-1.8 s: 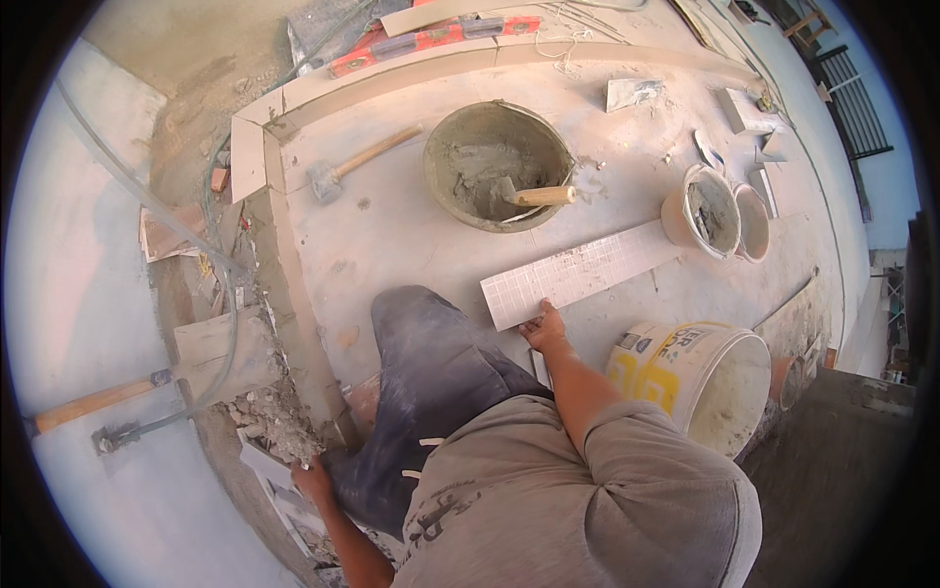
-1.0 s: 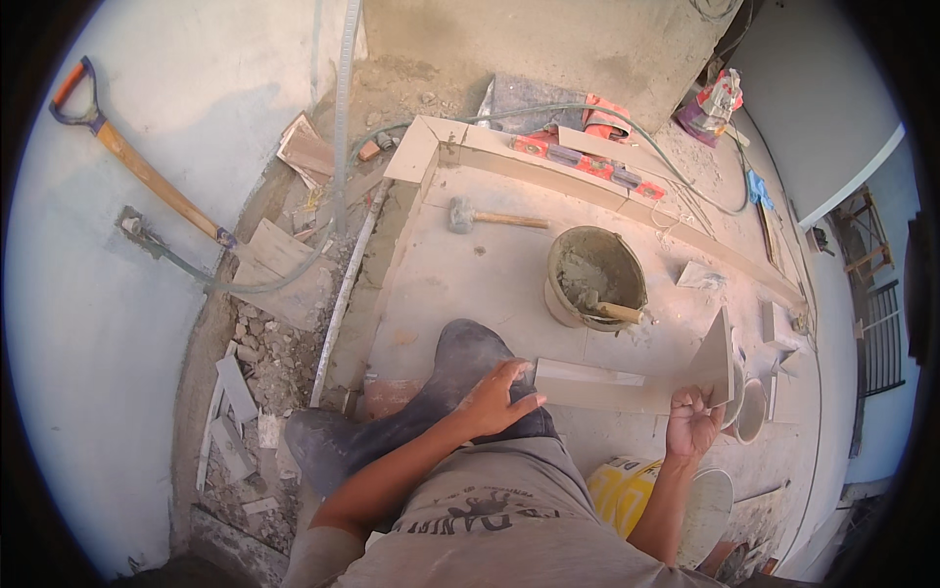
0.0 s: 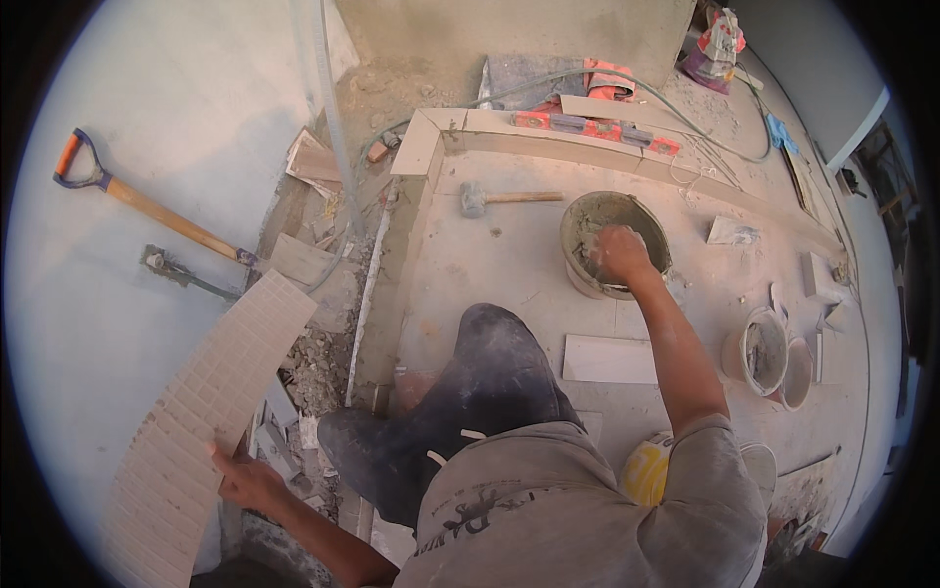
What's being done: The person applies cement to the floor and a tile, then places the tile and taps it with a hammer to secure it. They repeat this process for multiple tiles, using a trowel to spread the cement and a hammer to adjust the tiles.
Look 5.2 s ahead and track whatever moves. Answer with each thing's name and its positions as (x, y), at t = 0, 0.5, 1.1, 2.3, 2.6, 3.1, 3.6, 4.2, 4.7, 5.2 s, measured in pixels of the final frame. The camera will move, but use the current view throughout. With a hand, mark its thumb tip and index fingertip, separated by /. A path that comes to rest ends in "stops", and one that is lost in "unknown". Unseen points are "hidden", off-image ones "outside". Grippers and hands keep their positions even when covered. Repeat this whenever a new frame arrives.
long beige ceramic tile: (184, 431) (218, 496) (240, 415) (309, 328) (304, 325) (306, 323) (308, 316) (310, 332) (298, 367) (297, 358)
wooden-handled trowel: (604, 256) (615, 272) (608, 250) (363, 254) (409, 226) (340, 240) (270, 174) (316, 241) (401, 375) (404, 282)
left hand: (212, 445)/(213, 439) (191, 515)/(196, 503) (221, 446)/(233, 430) (269, 347)/(299, 338) (270, 352)/(300, 340) (278, 351)/(310, 342) (282, 356)/(306, 344) (275, 360)/(303, 351) (251, 382)/(280, 373) (261, 376)/(287, 363)
right hand: (584, 257)/(588, 253) (621, 272)/(622, 267) (611, 258)/(617, 261) (399, 266)/(376, 251) (439, 236)/(416, 221) (370, 242)/(360, 225) (292, 166)/(309, 148) (328, 225)/(366, 218) (420, 380)/(421, 359) (443, 301)/(435, 283)

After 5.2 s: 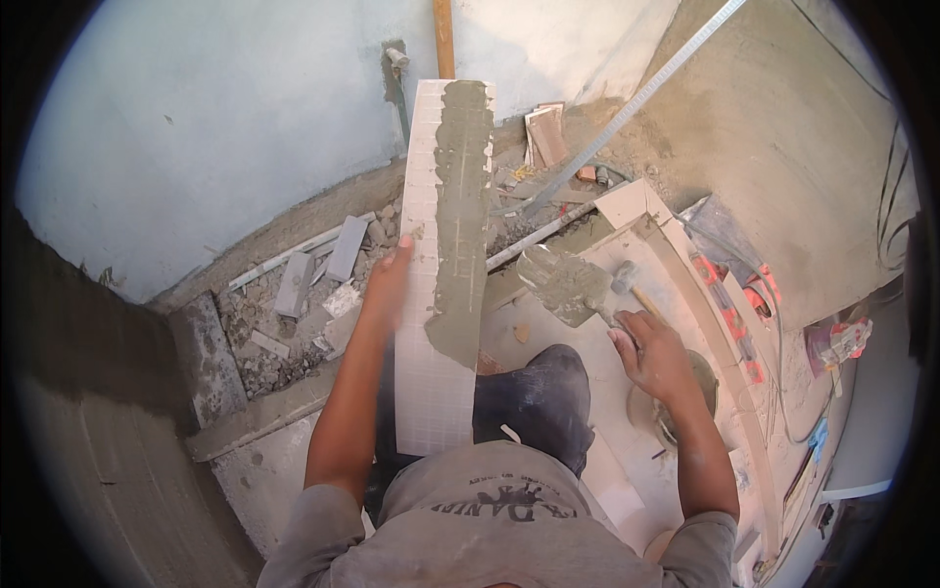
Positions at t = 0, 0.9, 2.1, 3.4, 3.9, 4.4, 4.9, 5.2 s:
long beige ceramic tile: (445, 253) (430, 242) (424, 209) (428, 198) (389, 238) (391, 247) (319, 245) (317, 175)
wooden-handled trowel: (577, 291) (702, 282) (705, 376) (548, 368) (703, 406) (683, 419) (679, 432) (679, 432)
left hand: (407, 233)/(425, 246) (395, 248)/(418, 252) (394, 200)/(408, 207) (383, 182)/(409, 190) (328, 224)/(350, 203) (306, 245)/(353, 200) (243, 266)/(288, 172) (309, 243)/(336, 151)
right hand: (615, 336)/(616, 319) (709, 317)/(712, 329) (684, 411)/(697, 404) (594, 391)/(596, 387) (709, 429)/(706, 439) (686, 424)/(691, 426) (614, 424)/(622, 415) (570, 412)/(585, 396)

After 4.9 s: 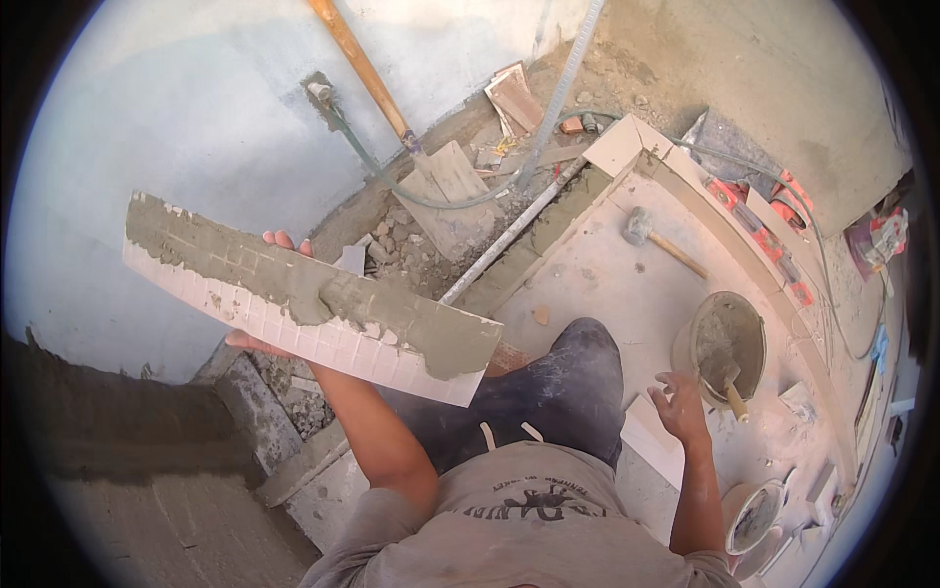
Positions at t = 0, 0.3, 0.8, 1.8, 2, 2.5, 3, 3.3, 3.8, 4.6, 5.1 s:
long beige ceramic tile: (291, 304) (243, 258) (514, 184) (517, 240) (517, 240) (513, 240) (517, 243) (517, 245) (516, 247) (521, 250) (519, 257)
rubber mallet with wooden handle: (656, 240) (656, 240) (656, 240) (656, 240) (656, 240) (656, 240) (652, 247) (641, 249) (575, 202) (581, 209) (574, 204)
left hand: (230, 346)/(242, 249) (255, 323)/(270, 219) (535, 229)/(507, 177) (529, 270)/(512, 228) (530, 269)/(516, 226) (532, 269)/(516, 226) (534, 270)/(520, 228) (534, 270)/(520, 227) (535, 268)/(521, 223) (502, 304)/(481, 247) (497, 302)/(485, 251)
right hand: (653, 394)/(660, 382) (602, 392)/(616, 370) (565, 371)/(585, 352) unknown

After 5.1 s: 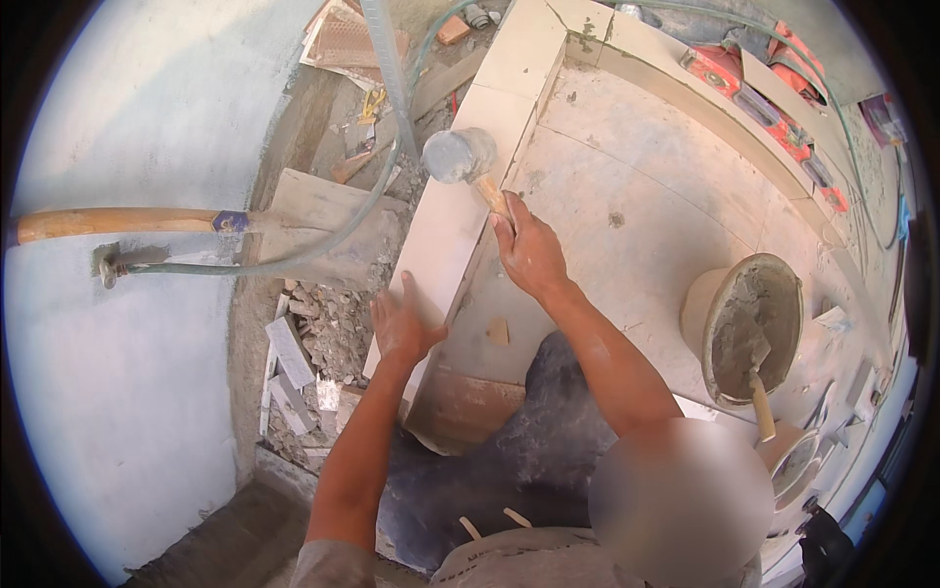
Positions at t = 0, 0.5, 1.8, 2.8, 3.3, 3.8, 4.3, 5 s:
rubber mallet with wooden handle: (483, 182) (490, 171) (506, 215) (434, 368) (429, 368) (430, 369) (424, 372) (432, 381)
left hand: (442, 329)/(400, 273) (441, 327)/(401, 272) (418, 370)/(361, 331) (429, 378)/(373, 338) (429, 377)/(374, 338) (418, 367)/(366, 353) (420, 368)/(366, 354) (425, 374)/(366, 357)
right hand: (496, 218)/(509, 196) (502, 209)/(516, 190) (530, 276)/(546, 263) (487, 394)/(504, 376) (479, 393)/(497, 376) (480, 395)/(493, 372) (473, 396)/(489, 377) (477, 403)/(498, 387)

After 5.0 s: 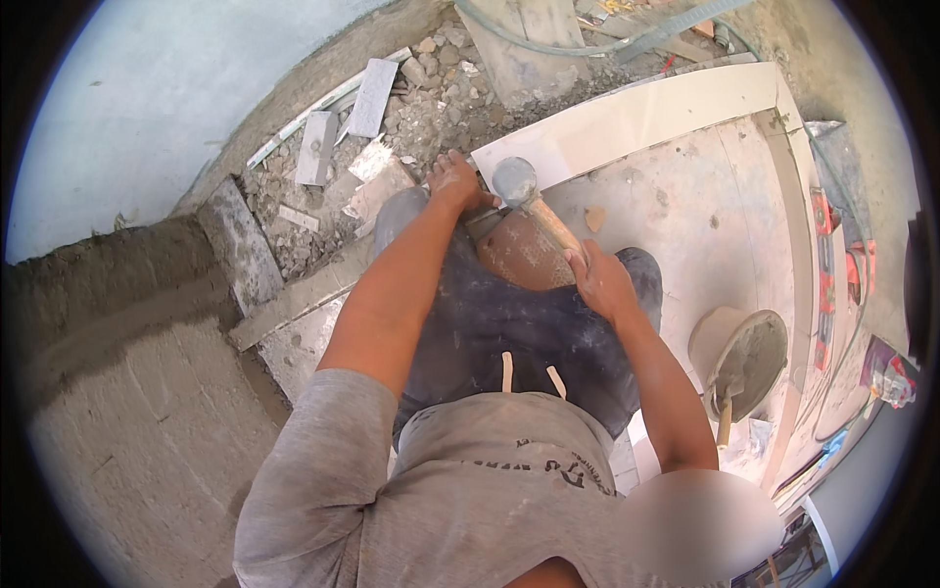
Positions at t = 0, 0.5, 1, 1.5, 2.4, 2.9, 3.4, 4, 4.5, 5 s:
rubber mallet with wooden handle: (536, 207) (537, 203) (621, 163) (624, 156) (628, 156) (629, 149) (640, 139) (633, 141) (641, 153) (676, 176)
left hand: (497, 205)/(448, 152) (491, 204)/(453, 145) (540, 180)/(542, 127) (533, 183)/(539, 129) (537, 182)/(541, 132) (541, 198)/(545, 144) (532, 200)/(540, 141) (535, 195)/(544, 144) (530, 187)/(551, 155) (528, 170)/(525, 132)
right hand: (569, 252)/(582, 255) (572, 251)/(583, 251) (624, 227)/(627, 221) (623, 216)/(627, 210) (628, 214)/(633, 209) (629, 210)/(631, 211) (635, 197)/(635, 200) (634, 200)/(635, 198) (641, 207)/(642, 206) (662, 244)/(660, 242)

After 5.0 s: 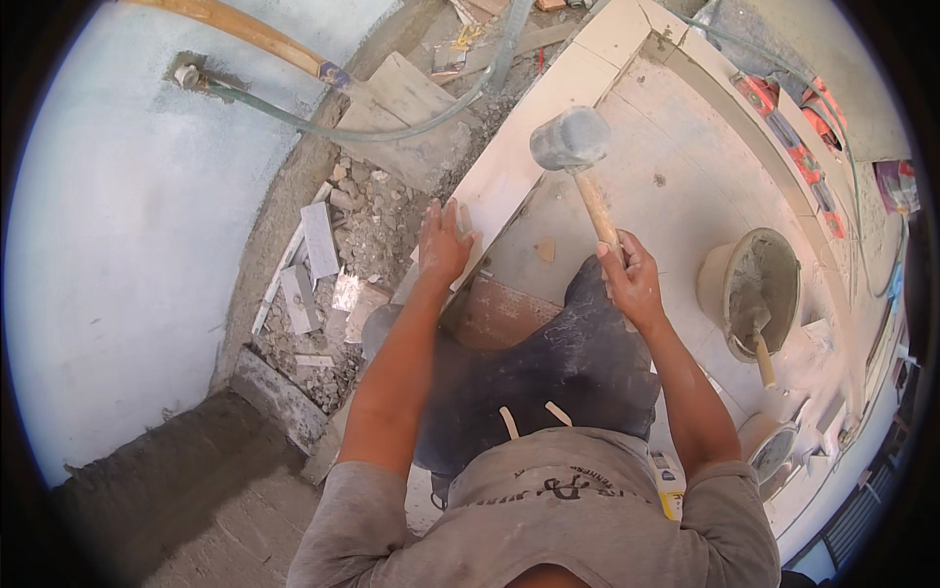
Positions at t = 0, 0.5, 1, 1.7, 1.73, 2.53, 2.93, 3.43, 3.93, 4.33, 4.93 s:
rubber mallet with wooden handle: (583, 176) (562, 233) (466, 227) (472, 232) (469, 233) (480, 228) (505, 160) (521, 116) (531, 106) (544, 111) (551, 123)
left hand: (470, 239)/(451, 206) (451, 276)/(431, 273) (462, 276)/(440, 271) (456, 279)/(437, 279) (455, 278)/(439, 282) (448, 273)/(429, 274) (475, 251)/(461, 209) (479, 256)/(461, 205) stops
right hand: (601, 247)/(603, 244) (518, 235)/(517, 223) (430, 251)/(449, 248) (440, 260)/(444, 248) (440, 261)/(443, 248) (464, 254)/(458, 229) (492, 170)/(493, 149) (514, 127)/(520, 112) (519, 116)/(530, 102) (525, 124)/(537, 111) (530, 131)/(541, 122)

